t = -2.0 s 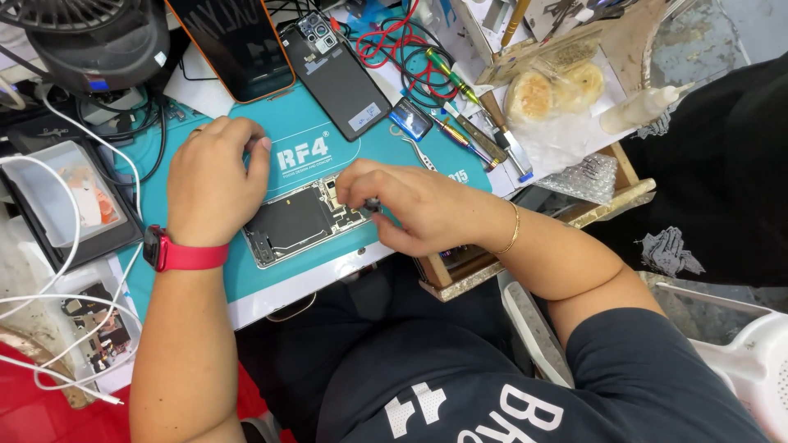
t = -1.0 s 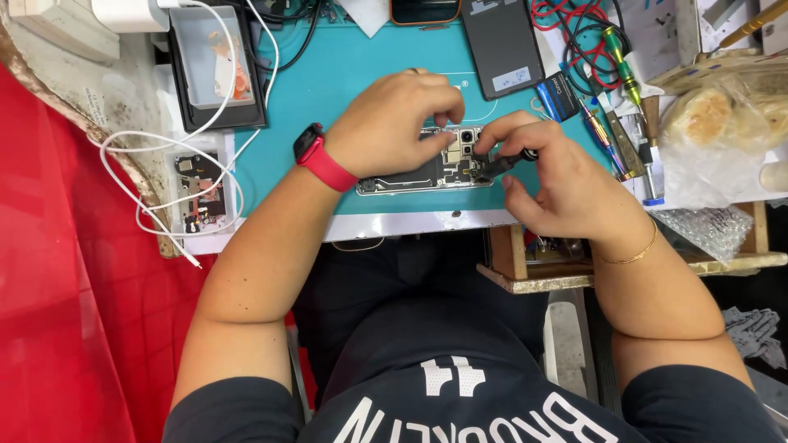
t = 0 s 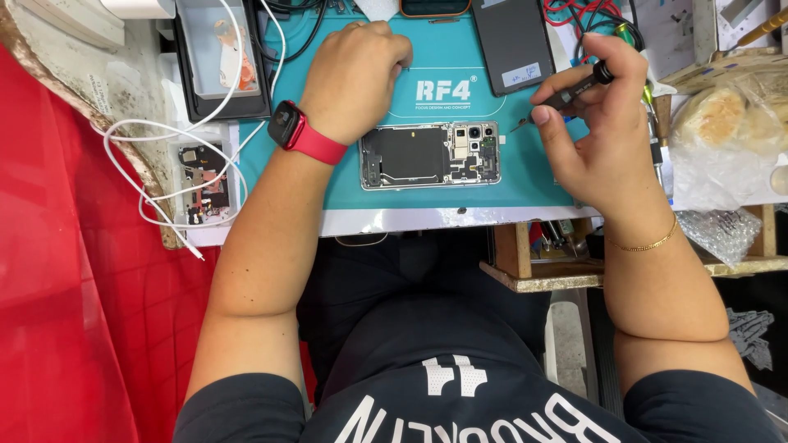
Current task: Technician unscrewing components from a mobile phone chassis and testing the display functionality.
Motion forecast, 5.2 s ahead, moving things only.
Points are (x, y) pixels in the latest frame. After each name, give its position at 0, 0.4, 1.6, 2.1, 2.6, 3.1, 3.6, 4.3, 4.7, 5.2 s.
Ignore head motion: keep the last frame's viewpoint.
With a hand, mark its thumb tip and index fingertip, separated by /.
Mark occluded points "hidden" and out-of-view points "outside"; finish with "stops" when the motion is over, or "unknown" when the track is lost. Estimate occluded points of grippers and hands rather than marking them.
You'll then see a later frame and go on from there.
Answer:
black precision screwdriver: (564, 96) (565, 97) (499, 147) (502, 140) (504, 138) (508, 136) (544, 112) (528, 121) stops
left hand: (384, 65)/(394, 74) (369, 52)/(390, 51) (410, 66)/(407, 70) (415, 69)/(410, 73) (431, 87)/(433, 83) (451, 140)/(459, 128) (463, 132)/(458, 143) (373, 66)/(386, 70) (361, 51)/(388, 41) (456, 109)/(454, 105)
right hand: (540, 107)/(582, 49) (542, 108)/(584, 49) (476, 159)/(508, 133) (475, 152)/(512, 124) (485, 143)/(512, 127) (497, 150)/(517, 128) (517, 124)/(568, 102) (507, 128)/(531, 107) (516, 135)/(537, 110) (508, 134)/(541, 109)

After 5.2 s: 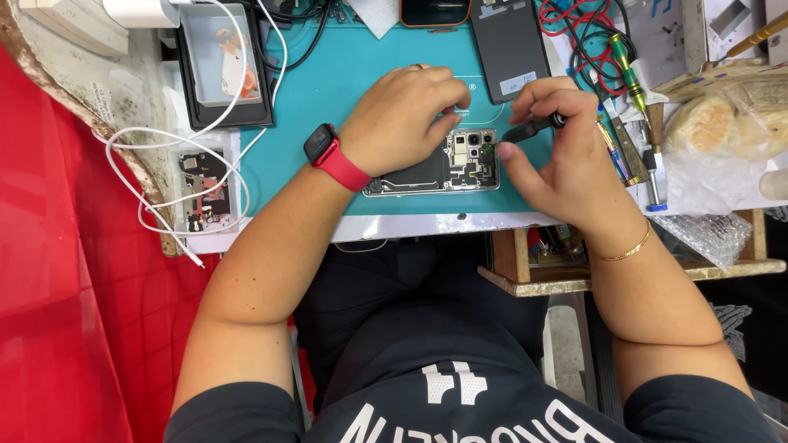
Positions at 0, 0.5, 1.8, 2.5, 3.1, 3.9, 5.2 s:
left hand: (457, 117)/(455, 113) (456, 115)/(459, 112) (428, 69)/(434, 67) (436, 76)/(441, 75) (474, 138)/(475, 123) (461, 109)/(468, 112) (454, 92)/(457, 99)
right hand: (509, 141)/(541, 117) (519, 136)/(547, 118) (496, 138)/(543, 109) (529, 148)/(540, 123) (523, 135)/(558, 109) (522, 134)/(554, 103) (512, 136)/(540, 113)

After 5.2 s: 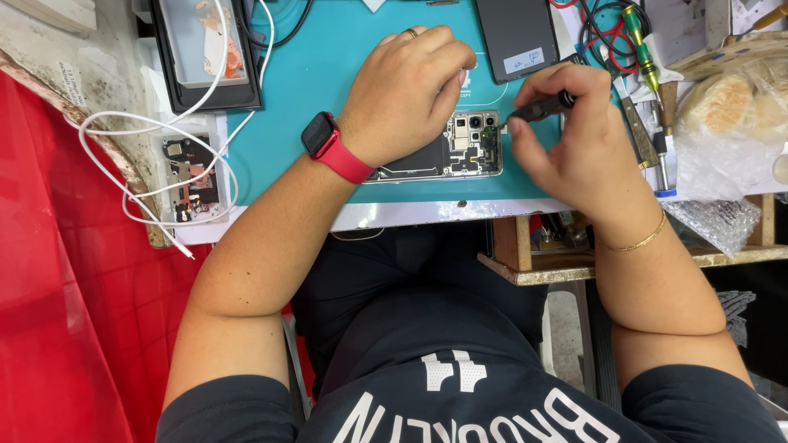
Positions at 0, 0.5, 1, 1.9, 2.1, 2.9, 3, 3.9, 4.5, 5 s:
black precision screwdriver: (539, 110) (539, 109) (547, 103) (519, 109) (495, 116) (489, 118) (483, 112) (468, 112) (473, 106) (474, 107)
left hand: (455, 71)/(458, 78) (458, 74)/(459, 86) (461, 93)/(467, 91) (379, 51)/(397, 58) (377, 42)/(390, 39) (387, 24)/(389, 22) (383, 14)/(387, 15) (393, 27)/(390, 29) (409, 40)/(402, 39) (409, 39)/(404, 37)
right hand: (517, 119)/(548, 92) (524, 120)/(554, 93) (524, 118)/(562, 88) (502, 123)/(537, 74) (481, 127)/(504, 91) (471, 126)/(484, 104) (454, 126)/(481, 103) (435, 133)/(467, 103) (445, 120)/(474, 89) (446, 121)/(479, 90)

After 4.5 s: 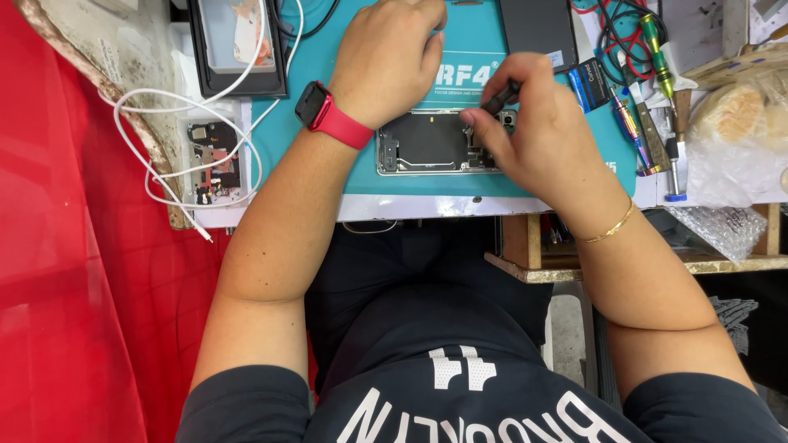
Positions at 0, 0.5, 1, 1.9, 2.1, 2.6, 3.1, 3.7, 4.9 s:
black precision screwdriver: (496, 102) (497, 103) (488, 114) (502, 106) (518, 91) (518, 88) (501, 98) (502, 100) (550, 62)
left hand: (434, 37)/(428, 36) (434, 37)/(429, 34) (442, 44)/(432, 43) (453, 120)/(453, 95) (463, 132)/(460, 111) (403, 49)/(407, 56) unknown
right hand: (468, 115)/(499, 86) (468, 116)/(504, 86) (462, 128)/(491, 93) (496, 125)/(510, 93) (497, 106)/(533, 77) (497, 101)/(526, 74) (473, 114)/(501, 83) (501, 109)/(512, 82) (528, 70)/(576, 43)

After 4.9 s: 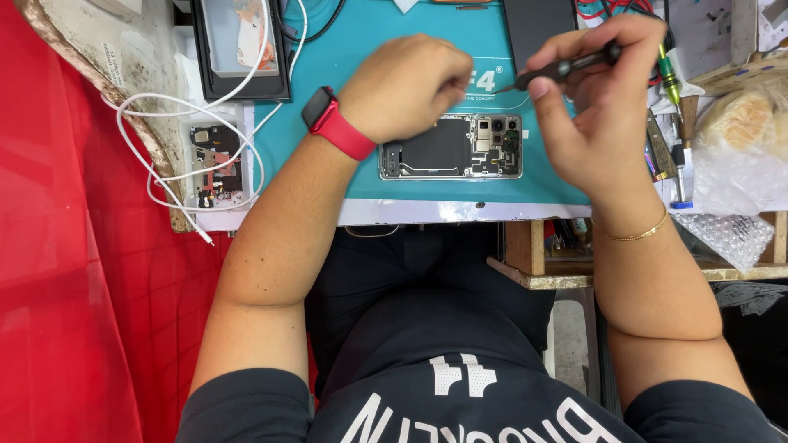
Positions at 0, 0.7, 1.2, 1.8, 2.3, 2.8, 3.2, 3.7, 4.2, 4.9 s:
black precision screwdriver: (558, 70) (512, 135) (500, 153) (501, 160) (502, 152) (501, 155) (500, 161) (503, 157) (564, 96) (600, 105)
left hand: (449, 87)/(447, 96) (398, 49)/(408, 49) (406, 42)/(411, 38) (407, 39)/(411, 41) (411, 40)/(417, 43) (414, 39)/(418, 44) (415, 41)/(418, 44) (444, 70)/(450, 76) (478, 124)/(474, 129) (422, 51)/(426, 61)
right hand: (535, 79)/(585, 52) (495, 148)/(514, 117) (477, 168)/(499, 134) (472, 175)/(490, 151) (482, 172)/(504, 142) (486, 171)/(505, 148) (501, 172)/(505, 151) (497, 172)/(510, 147) (544, 103)/(600, 72) (611, 121)/(613, 84)

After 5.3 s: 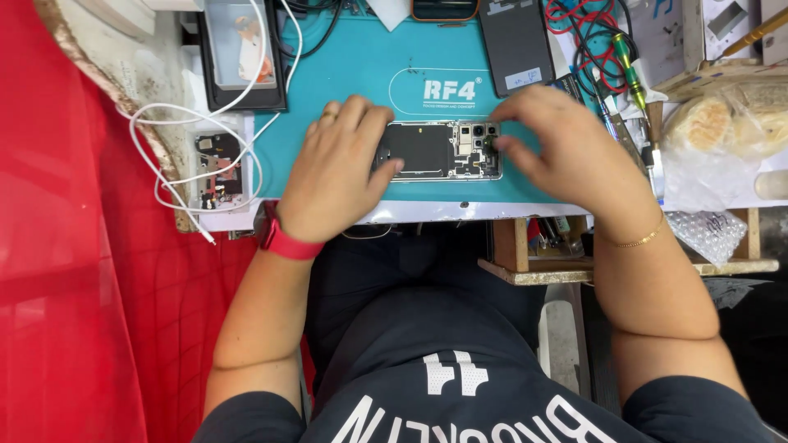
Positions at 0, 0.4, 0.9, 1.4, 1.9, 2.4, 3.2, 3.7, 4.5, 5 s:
black wireless charging coil cover: (419, 148) (410, 147) (408, 149) (422, 141) (436, 122) (464, 41) (327, 54) stops
left hand: (400, 162)/(387, 126) (403, 185)/(373, 124) (401, 179)/(368, 121) (400, 179)/(368, 122) (402, 179)/(370, 125) (401, 177)/(373, 125) (433, 192)/(419, 119) (433, 188)/(436, 112) stops
right hand: (503, 139)/(498, 119) (422, 169)/(419, 126) (404, 135)/(418, 126) (427, 131)/(430, 121) (445, 113)/(457, 113) (493, 16)/(482, 10) (508, 141)/(497, 133) (488, 150)/(481, 149) (462, 141)/(456, 137) (453, 136)/(451, 133)

